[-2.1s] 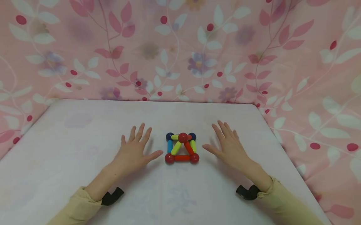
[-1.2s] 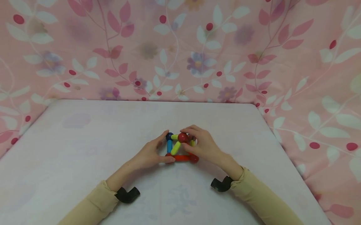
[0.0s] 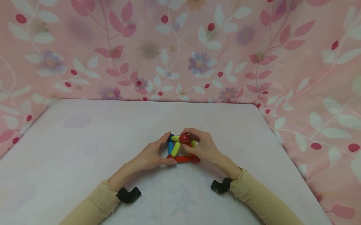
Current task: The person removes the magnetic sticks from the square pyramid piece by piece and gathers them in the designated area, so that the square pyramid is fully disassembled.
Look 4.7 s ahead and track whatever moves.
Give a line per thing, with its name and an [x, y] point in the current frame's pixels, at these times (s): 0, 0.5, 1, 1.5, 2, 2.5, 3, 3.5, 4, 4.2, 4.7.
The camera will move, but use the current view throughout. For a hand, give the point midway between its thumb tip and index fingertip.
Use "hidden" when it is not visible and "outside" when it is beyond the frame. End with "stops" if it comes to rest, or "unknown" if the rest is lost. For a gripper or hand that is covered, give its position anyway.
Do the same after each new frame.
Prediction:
red magnetic ball: [184, 139] [189, 137] [199, 136] [201, 135] [202, 134] [205, 131] [205, 130] [207, 129] [212, 123] [212, 122] [216, 118]
red magnetic stick: [191, 154] [194, 152] [197, 149] stops
right hand: [180, 141] [185, 140] [197, 139] [199, 137] [199, 136] [201, 133] [203, 132] [205, 130] [210, 123] [211, 122] [215, 117]

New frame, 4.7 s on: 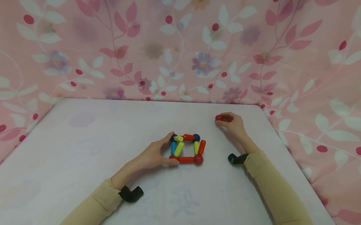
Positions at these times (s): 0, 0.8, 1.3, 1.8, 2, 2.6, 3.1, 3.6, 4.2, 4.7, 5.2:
right hand: [218, 118] [221, 116] [221, 116] [221, 117] [222, 116] [221, 116] [207, 134] [199, 145] [201, 149] [203, 151] [201, 154]

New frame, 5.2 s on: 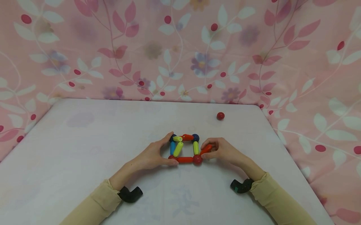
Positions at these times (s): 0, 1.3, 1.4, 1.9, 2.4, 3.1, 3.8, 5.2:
red magnetic stick: [206, 149] [205, 148] [205, 148] [206, 148] [214, 137] [214, 115] [217, 118] [221, 123]
right hand: [200, 154] [198, 152] [198, 152] [199, 153] [207, 140] [209, 117] [214, 117] [224, 122]

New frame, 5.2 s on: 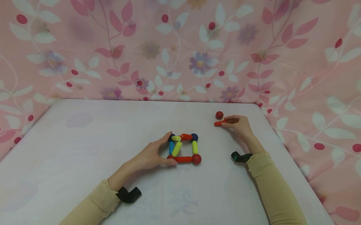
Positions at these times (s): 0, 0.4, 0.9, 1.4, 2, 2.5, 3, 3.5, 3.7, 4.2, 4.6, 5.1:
right hand: [223, 121] [224, 122] [224, 122] [225, 122] [224, 122] [225, 122] [227, 116] [202, 119] [195, 127] [190, 137] stops

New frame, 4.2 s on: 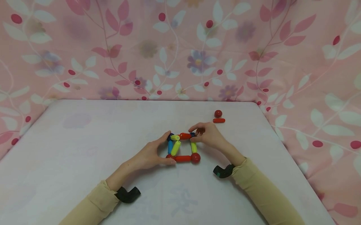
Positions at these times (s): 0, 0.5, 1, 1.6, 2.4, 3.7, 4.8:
red magnetic stick: [184, 136] [185, 136] [188, 134] [194, 130] [202, 130] [214, 120] [222, 119]
right hand: [189, 136] [186, 138] [187, 137] [191, 135] [196, 134] [207, 120] [225, 116]

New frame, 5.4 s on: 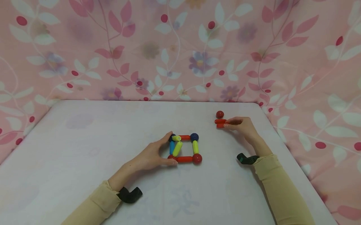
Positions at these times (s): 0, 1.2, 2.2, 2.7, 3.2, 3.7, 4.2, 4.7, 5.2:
right hand: [224, 123] [225, 126] [227, 122] [204, 115] [180, 135] [177, 138] [181, 135] stops

